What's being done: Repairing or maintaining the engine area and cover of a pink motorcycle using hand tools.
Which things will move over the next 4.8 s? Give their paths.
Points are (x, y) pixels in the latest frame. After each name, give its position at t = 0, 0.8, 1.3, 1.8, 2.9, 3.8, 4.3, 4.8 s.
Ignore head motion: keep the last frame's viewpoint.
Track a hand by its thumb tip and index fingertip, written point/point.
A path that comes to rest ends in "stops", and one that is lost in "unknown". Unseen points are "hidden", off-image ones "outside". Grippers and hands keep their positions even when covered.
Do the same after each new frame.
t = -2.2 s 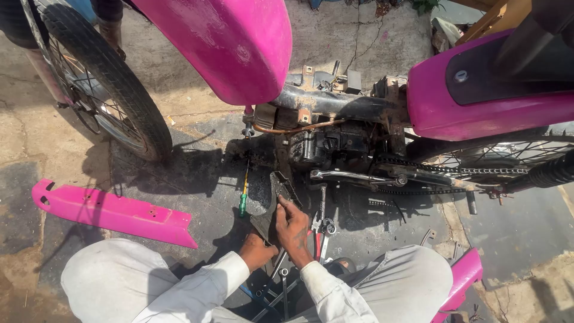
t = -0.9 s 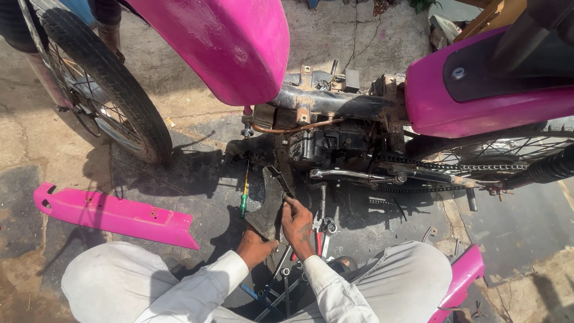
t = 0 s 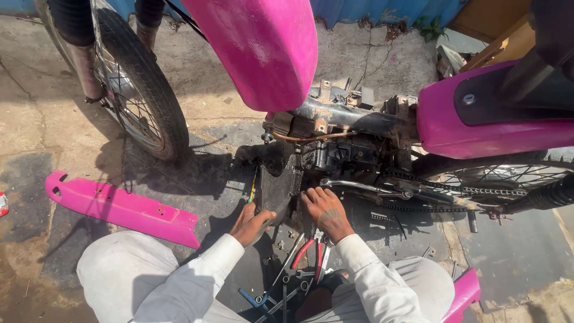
small thin metal tool: hidden (293, 194) (297, 195) (297, 193) (300, 179) (289, 187) (285, 191) (304, 182)
left hand: (273, 214)/(266, 211) (278, 216)/(266, 212) (279, 222)/(269, 215) (281, 223)/(271, 213) (272, 212)/(261, 211) (273, 212)/(262, 208) (271, 214)/(259, 207) (275, 211)/(267, 209)
right hand: (312, 204)/(304, 191) (300, 208)/(299, 196) (295, 194)/(298, 201) (296, 193)/(301, 199) (305, 185)/(307, 182) (295, 196)/(294, 186) (292, 200)/(290, 192) (309, 189)/(308, 180)

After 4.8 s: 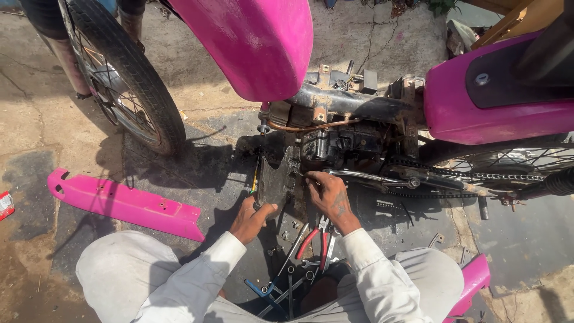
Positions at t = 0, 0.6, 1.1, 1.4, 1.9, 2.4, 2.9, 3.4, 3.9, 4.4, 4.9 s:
black engine cover plate: (276, 180) (303, 197) (311, 195) (311, 196) (312, 194) (313, 194) (313, 194) (312, 197) (312, 193) (314, 194) (317, 191)
small thin metal tool: (303, 175) (335, 180) (341, 191) (337, 195) (334, 194) (329, 205) (337, 184) (330, 203) (333, 190) (333, 200) (332, 204)
left hand: (274, 206)/(266, 203) (294, 216)/(272, 209) (303, 213)/(291, 216) (302, 213)/(288, 212) (303, 214)/(289, 211) (307, 215)/(296, 218) (308, 215)/(296, 218) (307, 218)/(299, 223) (308, 218)/(299, 222) (309, 219)/(300, 222) (308, 217)/(291, 211)
right hand: (309, 182)/(307, 173) (344, 184)/(347, 181) (348, 198)/(346, 191) (346, 204)/(341, 196) (344, 205)/(339, 193) (336, 218)/(331, 204) (346, 199)/(342, 182) (336, 213)/(332, 202) (340, 201)/(337, 189) (341, 208)/(340, 200) (339, 209)/(339, 204)

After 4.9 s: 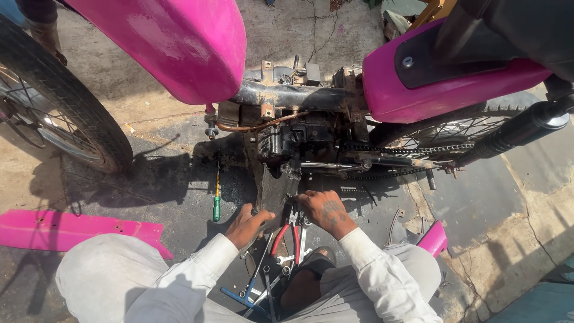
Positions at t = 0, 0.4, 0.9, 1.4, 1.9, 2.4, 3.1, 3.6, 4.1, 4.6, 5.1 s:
black engine cover plate: (277, 188) (275, 181) (276, 170) (276, 171) (269, 170) (246, 171) (248, 172) (259, 184) (245, 180) (250, 179) (246, 177)
small thin metal tool: (293, 198) (291, 188) (290, 183) (295, 172) (276, 169) (258, 171) (261, 170) (268, 174) (255, 170) (261, 173) (260, 176)
left hand: (271, 215)/(255, 212) (271, 207)/(259, 207) (273, 196)/(265, 202) (275, 199)/(267, 181) (264, 205)/(262, 187) (243, 207)/(242, 176) (246, 208)/(242, 173) (251, 223)/(253, 179) (245, 214)/(242, 179) (247, 216)/(244, 182) (243, 211)/(240, 191)
right hand: (300, 202)/(300, 197) (303, 197)/(299, 186) (298, 197)/(294, 185) (305, 182)/(303, 172) (284, 176)/(281, 169) (267, 177)/(264, 172) (270, 174)/(267, 172) (270, 173)/(264, 173) (260, 175)/(260, 168) (267, 175)/(267, 172) (268, 180)/(268, 174)

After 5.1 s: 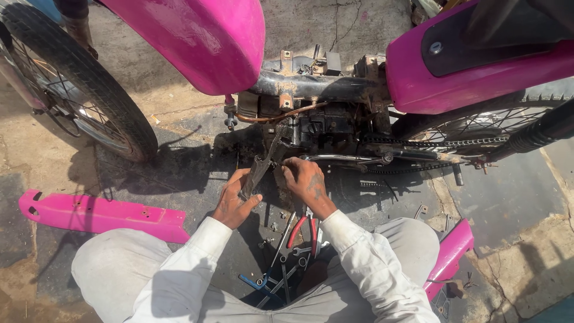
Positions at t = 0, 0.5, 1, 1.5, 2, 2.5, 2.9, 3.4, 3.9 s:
black engine cover plate: (264, 164) (265, 163) (252, 159) (266, 166) (287, 169) (292, 169) (287, 162) (291, 165) (292, 163)
small thin metal tool: (278, 164) (276, 164) (275, 163) (289, 170) (303, 179) (309, 181) (309, 179) (310, 192) (311, 181)
left hand: (260, 198)/(258, 178) (260, 199)/(257, 179) (251, 185)/(247, 183) (263, 187)/(253, 192) (281, 191)/(265, 189) (287, 187)/(270, 183) (281, 175)/(270, 175) (284, 173)/(277, 175) (284, 172)/(282, 178)
right hand: (285, 168)/(286, 162) (282, 169)/(281, 162) (287, 173)/(281, 163) (301, 178)/(295, 169) (311, 187)/(307, 179) (318, 190)/(312, 181) (320, 188)/(314, 178) (320, 197)/(314, 190) (319, 192)/(316, 183)

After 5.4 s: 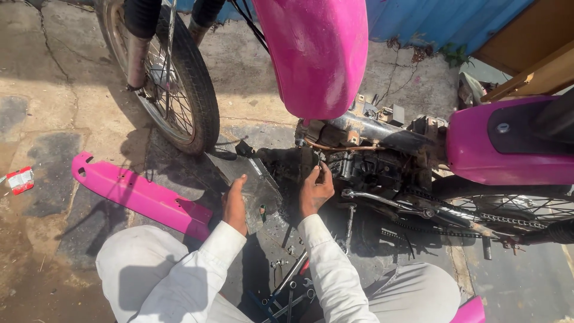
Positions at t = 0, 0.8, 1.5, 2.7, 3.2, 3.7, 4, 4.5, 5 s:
black engine cover plate: (251, 181) (231, 170) (275, 179) (278, 184) (282, 183) (279, 185) (275, 188) (277, 185) (287, 188)
small thin metal tool: (319, 160) (300, 207) hidden hidden (357, 207) hidden hidden hidden (373, 179)
left hand: (242, 177)/(248, 178) (220, 158)/(231, 156) (267, 164)/(277, 167) (271, 168)/(278, 171) (272, 167)/(280, 170) (272, 169)/(280, 172) (269, 172)/(277, 175) (269, 180)/(269, 178) (287, 188)/(263, 190)
right hand: (317, 167)/(321, 162) (300, 212)/(301, 208) (353, 214)/(358, 210) (349, 212)/(353, 206) (356, 208)/(358, 211) (341, 216)/(340, 221) (393, 213)/(390, 218) outside (378, 188)/(379, 183)

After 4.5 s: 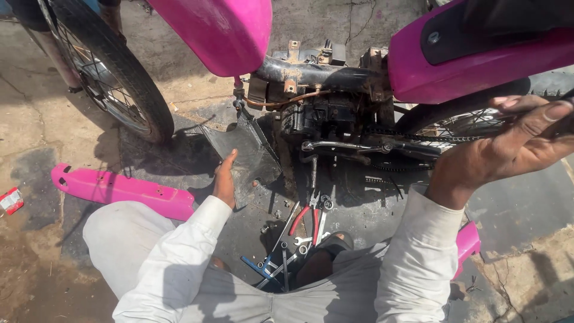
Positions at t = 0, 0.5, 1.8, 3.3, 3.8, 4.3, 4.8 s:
black engine cover plate: (244, 157) (254, 157) (261, 158) (266, 159) (273, 166) (262, 165) (252, 169)
small thin metal tool: hidden (324, 128) (284, 144) (285, 147) (292, 125) (299, 122) (295, 135)
left hand: (232, 153)/(236, 152) (250, 157)/(234, 165) (261, 172)/(243, 179) (272, 177)/(267, 181) (276, 180)/(268, 188) (265, 175)/(263, 180) (249, 173)/(237, 178)
right hand: (556, 112)/(547, 102) (331, 136)/(331, 131) (282, 149)/(287, 148) (286, 151)/(291, 147) (295, 129)/(301, 132) (302, 126)/(304, 122) (305, 141)/(304, 137)

